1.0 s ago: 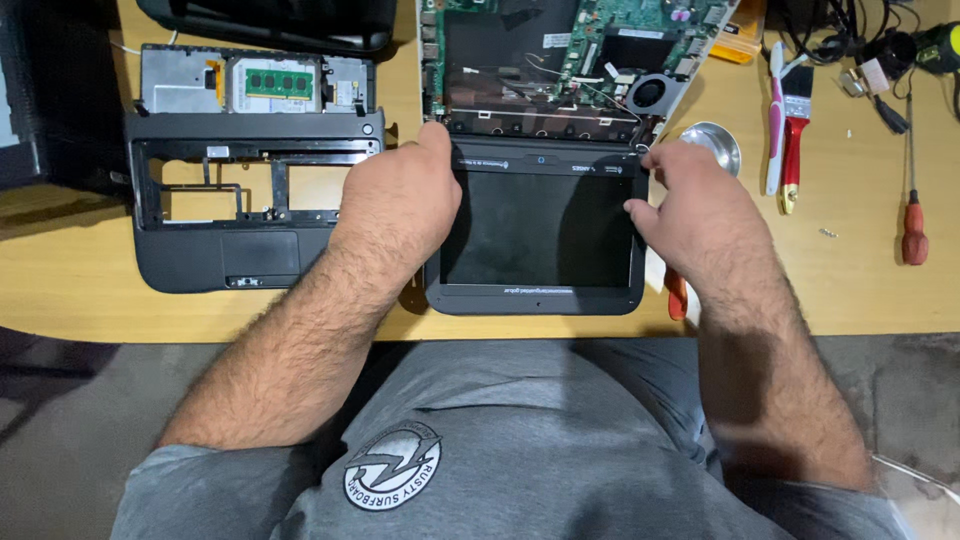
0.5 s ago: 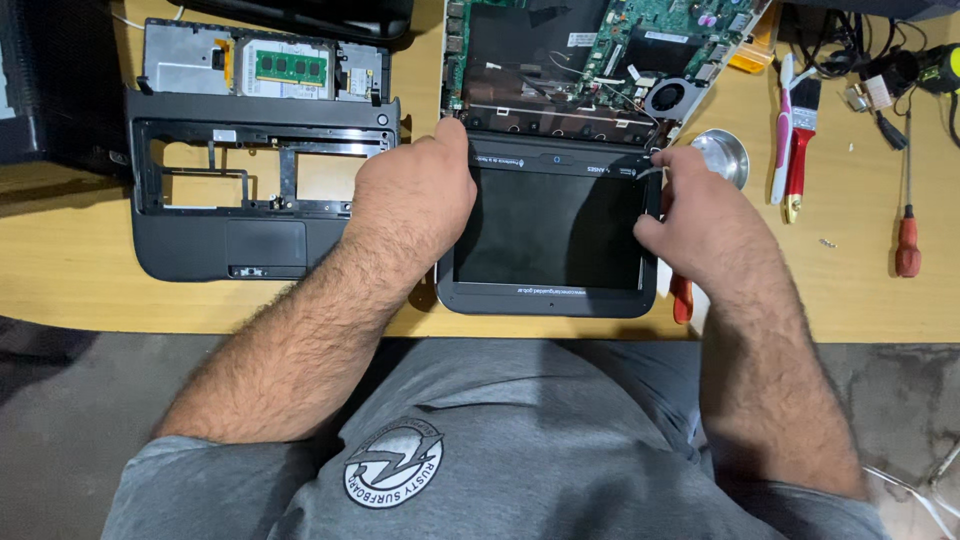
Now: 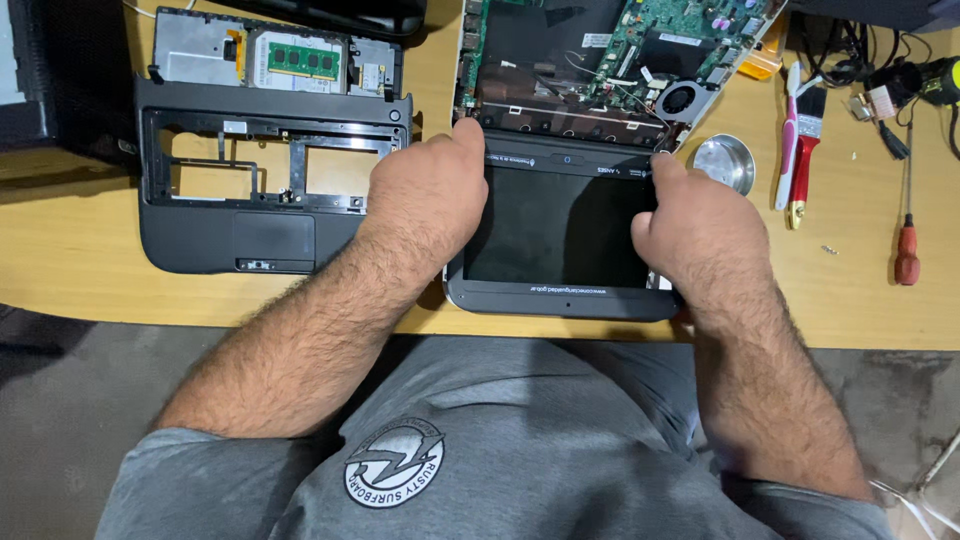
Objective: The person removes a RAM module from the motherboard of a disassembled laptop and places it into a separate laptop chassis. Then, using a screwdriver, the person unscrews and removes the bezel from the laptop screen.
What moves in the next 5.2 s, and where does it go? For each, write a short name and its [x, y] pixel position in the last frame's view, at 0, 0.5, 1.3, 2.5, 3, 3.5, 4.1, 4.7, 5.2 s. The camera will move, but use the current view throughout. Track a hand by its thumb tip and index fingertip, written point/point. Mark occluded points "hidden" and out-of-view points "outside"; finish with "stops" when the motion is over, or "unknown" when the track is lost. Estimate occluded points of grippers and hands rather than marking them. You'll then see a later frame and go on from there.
dark gray screen bezel: [561, 229] [561, 231] [560, 228] [564, 229] [569, 235] [573, 236] [577, 243] [583, 244] [590, 246]
left hand: [466, 173]/[459, 165] [467, 173]/[461, 163] [481, 165]/[454, 147] [484, 169]/[471, 123] [488, 171]/[476, 122] [491, 170]/[478, 126] [500, 168]/[493, 137] [502, 179]/[491, 144] [513, 178]/[498, 144]
right hand: [657, 220]/[661, 177] [655, 196]/[665, 160] [536, 192]/[552, 154] [566, 155]/[548, 131] [598, 163]/[583, 144] [604, 172]/[567, 135] [663, 209]/[682, 157] [669, 188]/[675, 154] [674, 193]/[680, 170]

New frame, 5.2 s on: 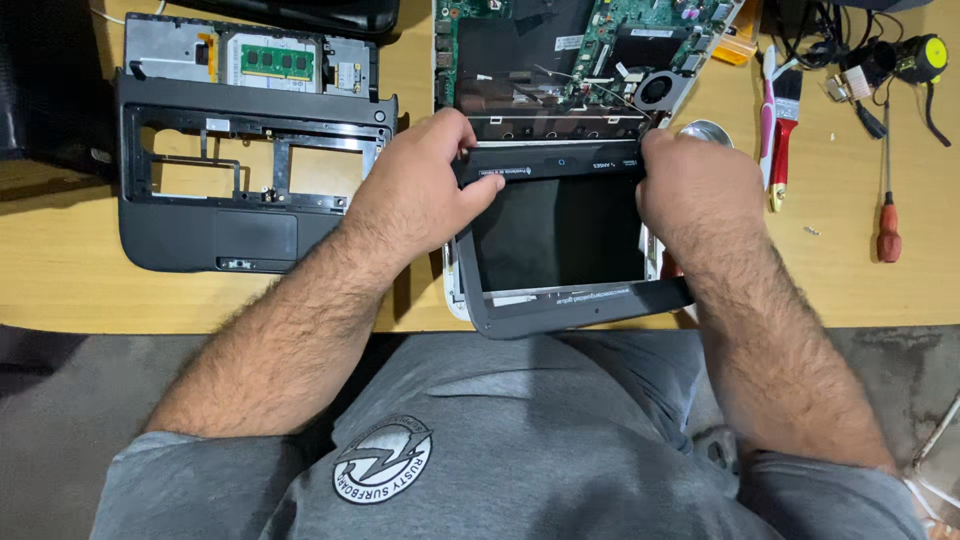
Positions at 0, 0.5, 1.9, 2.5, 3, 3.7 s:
dark gray screen bezel: [571, 239] [573, 242] [573, 236] [568, 240] [580, 266] [574, 322]
left hand: [490, 173]/[474, 140] [486, 191]/[473, 153] [485, 190]/[472, 157] [488, 196]/[472, 158] [504, 212]/[503, 159] [480, 259]/[469, 210]
right hand: [653, 182]/[659, 160] [651, 177]/[666, 159] [656, 149]/[652, 149] [650, 158]/[658, 149] [695, 248]/[719, 221] [683, 314]/[704, 282]

